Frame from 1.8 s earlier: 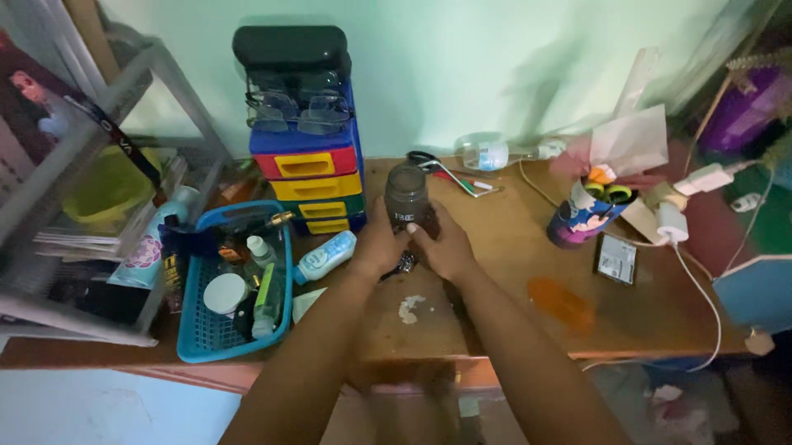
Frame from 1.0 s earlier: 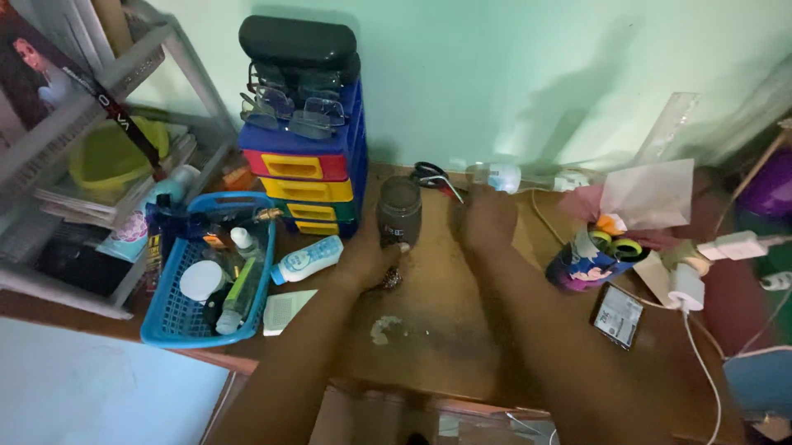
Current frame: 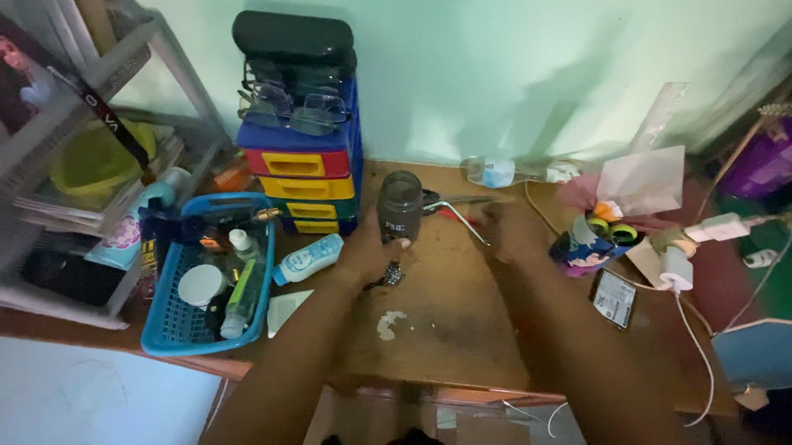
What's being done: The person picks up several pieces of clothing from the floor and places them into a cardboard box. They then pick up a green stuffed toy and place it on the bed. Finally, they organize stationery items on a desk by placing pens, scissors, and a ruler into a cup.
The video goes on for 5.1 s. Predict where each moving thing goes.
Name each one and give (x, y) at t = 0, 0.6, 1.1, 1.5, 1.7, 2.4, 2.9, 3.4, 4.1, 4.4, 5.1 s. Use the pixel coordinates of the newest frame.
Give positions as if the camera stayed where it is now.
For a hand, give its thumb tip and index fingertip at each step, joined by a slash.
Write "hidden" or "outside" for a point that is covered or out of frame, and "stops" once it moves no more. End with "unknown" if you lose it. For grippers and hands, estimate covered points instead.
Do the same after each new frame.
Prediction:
black-handled scissors: (443, 201) (443, 201) (443, 201) (428, 201) (432, 186) (445, 99) (405, 149) (396, 168) (406, 168) stops
bent metal rod: (460, 219) (460, 219) (460, 219) (460, 219) (460, 219) (460, 219) (460, 219) (460, 219) (460, 219) (460, 219) (478, 233)
right hand: (481, 222)/(480, 220) (441, 177)/(436, 159) (446, 171)/(444, 166) (447, 215)/(447, 205) (445, 210)/(452, 202) (443, 121)/(442, 124) (411, 161)/(416, 163) (410, 167)/(417, 150) (449, 138)/(442, 135) (473, 192)/(471, 183) (467, 197)/(466, 189)

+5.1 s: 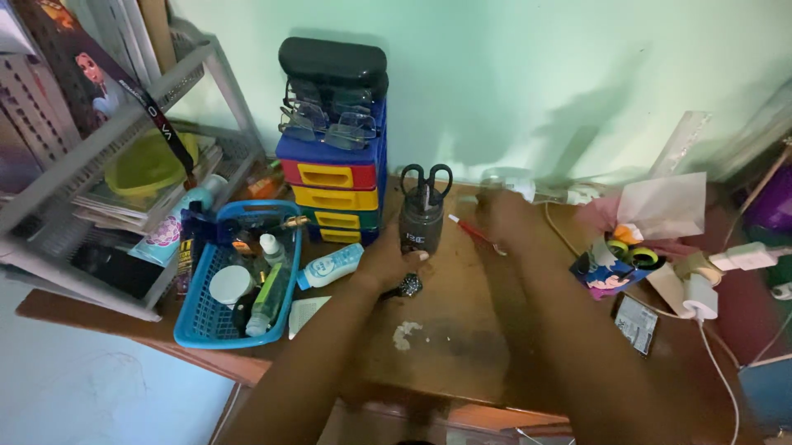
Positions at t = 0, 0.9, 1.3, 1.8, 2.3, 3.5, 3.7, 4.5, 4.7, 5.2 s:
dark translucent jar: (421, 222) (420, 223) (424, 226) (428, 217) (425, 216) (428, 217) (428, 215) (421, 201) (425, 194) (425, 212)
bent metal rod: (497, 247) (471, 143) (453, 176) (408, 185) stops
red and white pen: (473, 231) (473, 231) (473, 231) (473, 231) (480, 211) (474, 149) (462, 163) hidden hidden hidden
left hand: (426, 252)/(403, 209) (427, 247)/(393, 215) (429, 247)/(402, 209) (432, 244)/(407, 200) (429, 241)/(404, 198) (432, 248)/(415, 207) (445, 236)/(419, 200) (440, 201)/(412, 172) (446, 196)/(415, 161) (444, 208)/(415, 186)
right hand: (484, 216)/(483, 209) (499, 123)/(497, 123) (469, 154)/(472, 150) (482, 175)/(479, 166) (474, 231)/(481, 214) (472, 156)/(494, 106) (456, 170)/(473, 125) (425, 244)/(445, 175) (419, 232)/(436, 176) (418, 241)/(445, 195)

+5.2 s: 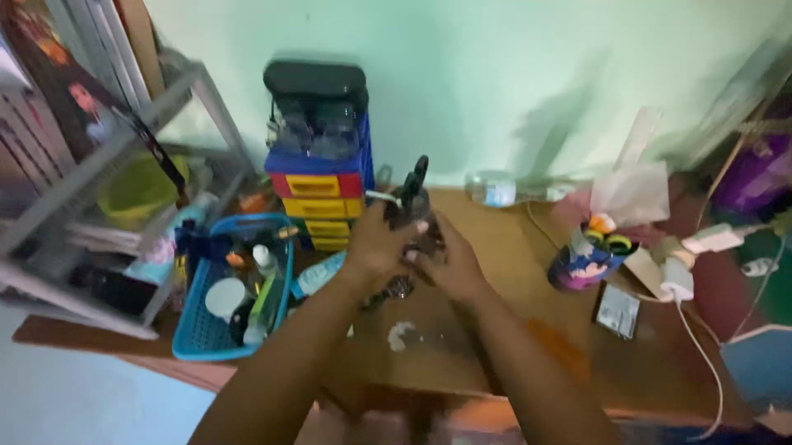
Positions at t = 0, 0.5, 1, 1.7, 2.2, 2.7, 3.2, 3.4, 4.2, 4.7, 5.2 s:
dark translucent jar: (410, 222) (421, 229) (424, 231) (434, 227) (452, 214) (458, 208) (426, 201) (427, 200) (430, 219) stops
left hand: (427, 218)/(398, 199) (424, 231)/(409, 206) (428, 242)/(419, 220) (444, 245)/(427, 208) (462, 231)/(438, 196) (469, 224)/(447, 199) (436, 213)/(418, 192) (438, 217)/(416, 194) (422, 274)/(401, 225) outside/(394, 372) outside
right hand: (405, 251)/(428, 205) (412, 257)/(435, 215) (420, 264)/(436, 218) (434, 267)/(435, 221) (452, 242)/(461, 207) (464, 246)/(472, 207) (442, 229)/(445, 198) (436, 229)/(446, 197) (447, 267)/(466, 234) outside/(502, 384) outside

